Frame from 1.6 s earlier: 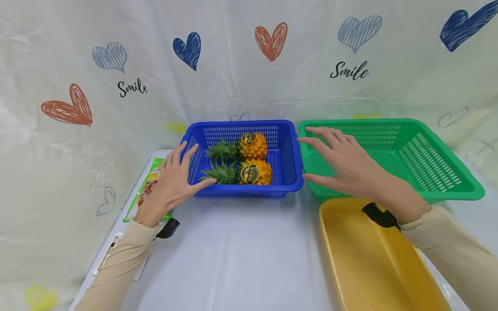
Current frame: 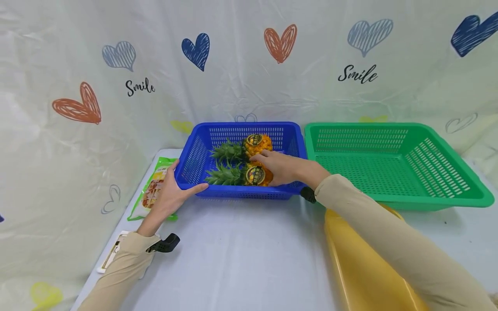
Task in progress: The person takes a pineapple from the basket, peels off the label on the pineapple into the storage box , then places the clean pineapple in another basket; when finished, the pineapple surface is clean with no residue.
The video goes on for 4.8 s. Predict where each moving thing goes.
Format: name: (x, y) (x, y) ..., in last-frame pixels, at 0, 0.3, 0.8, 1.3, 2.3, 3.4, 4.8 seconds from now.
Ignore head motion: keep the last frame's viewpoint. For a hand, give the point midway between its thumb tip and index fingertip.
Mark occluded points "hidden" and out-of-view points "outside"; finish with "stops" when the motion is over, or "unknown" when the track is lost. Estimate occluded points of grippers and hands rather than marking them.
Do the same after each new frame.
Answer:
pineapple with green crown: (244, 175) (245, 176) (246, 175) (249, 169) (251, 171) (261, 233) (262, 223)
round black and gold label: (255, 175) (255, 175) (259, 175) (263, 170) (273, 174) (280, 232) (276, 221)
right hand: (264, 174) (263, 175) (266, 175) (270, 171) (278, 174) (286, 231) (286, 224)

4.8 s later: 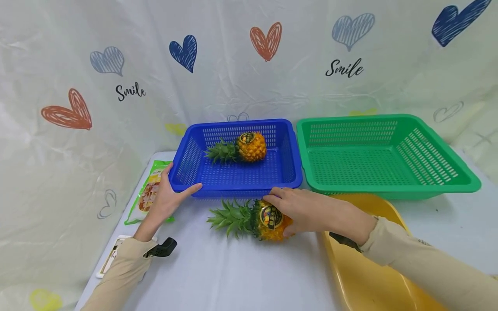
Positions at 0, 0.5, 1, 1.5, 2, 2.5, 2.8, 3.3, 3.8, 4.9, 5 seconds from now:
left hand: (190, 172) (222, 187) (254, 218) (256, 221) (257, 218) stops

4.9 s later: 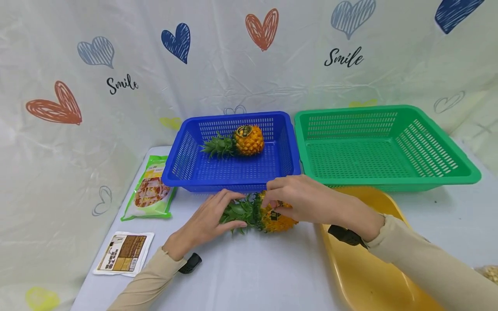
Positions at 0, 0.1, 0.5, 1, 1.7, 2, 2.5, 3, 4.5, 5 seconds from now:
round black and gold label: (274, 212) (275, 212) (300, 213) (337, 214) (343, 238) (343, 244) stops
right hand: (278, 211) (279, 213) (299, 218) (351, 213) (351, 236) (351, 241) (344, 240) (342, 244) (363, 226) (361, 222)

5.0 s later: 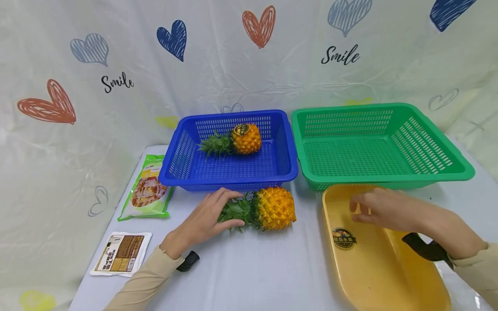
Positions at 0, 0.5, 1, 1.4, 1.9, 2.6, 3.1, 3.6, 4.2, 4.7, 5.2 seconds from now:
pineapple with green crown: (259, 210) (260, 213) (260, 215) (260, 215) (259, 215) (266, 218) (305, 192) (374, 139) (387, 138) (387, 147) (386, 155)
left hand: (249, 210) (250, 215) (249, 219) (250, 219) (249, 220) (250, 215) (230, 186) (286, 200) (324, 179) (323, 163) (321, 162)
right hand: (358, 219) (301, 209) (281, 213) (275, 216) (274, 217) (284, 221) (332, 199) (402, 148) (413, 143) (410, 150) (409, 159)

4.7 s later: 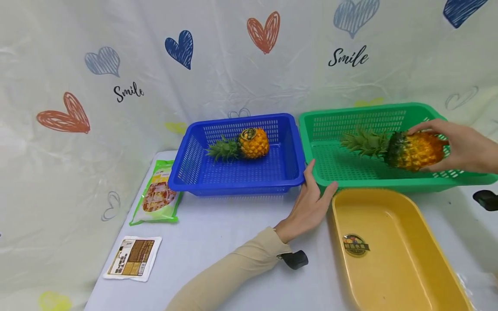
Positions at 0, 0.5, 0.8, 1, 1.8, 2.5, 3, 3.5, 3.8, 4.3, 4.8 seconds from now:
pineapple with green crown: (399, 149) (399, 159) (401, 160) stops
left hand: (331, 168) (329, 166) (329, 166) (330, 166) (330, 167) (323, 189) (229, 197) (187, 174) stops
right hand: (425, 153) (424, 162) (427, 162) (430, 161) (422, 159) (342, 155) (305, 154) (265, 131) (258, 127) (257, 136) (257, 140)

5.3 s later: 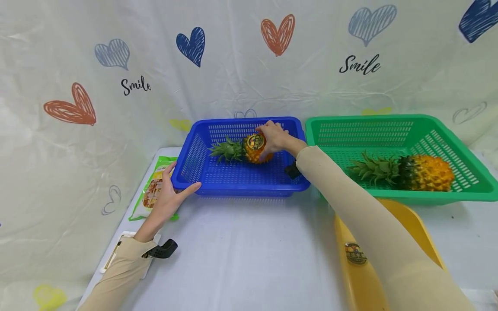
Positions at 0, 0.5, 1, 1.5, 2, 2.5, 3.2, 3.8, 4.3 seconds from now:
pineapple with green crown: (245, 149) (245, 150) (245, 152) (244, 150) (242, 135) (246, 174) (274, 242) (273, 231) (273, 228)
right hand: (263, 145) (263, 147) (263, 149) (261, 147) (266, 134) (276, 173) (299, 239) (296, 232) (293, 229)

